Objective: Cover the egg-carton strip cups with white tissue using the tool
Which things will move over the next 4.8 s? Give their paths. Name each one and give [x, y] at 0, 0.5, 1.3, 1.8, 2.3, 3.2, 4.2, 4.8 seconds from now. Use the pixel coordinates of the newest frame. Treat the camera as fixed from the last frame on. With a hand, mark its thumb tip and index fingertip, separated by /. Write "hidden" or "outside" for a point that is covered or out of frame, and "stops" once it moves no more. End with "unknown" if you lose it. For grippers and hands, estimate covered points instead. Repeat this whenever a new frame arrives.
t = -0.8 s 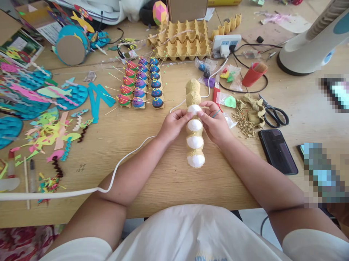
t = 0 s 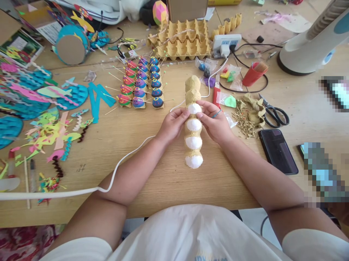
right hand: [196, 113]/[195, 102] [197, 110]/[197, 104] [197, 111]/[199, 108] [197, 111]/[204, 111] stops

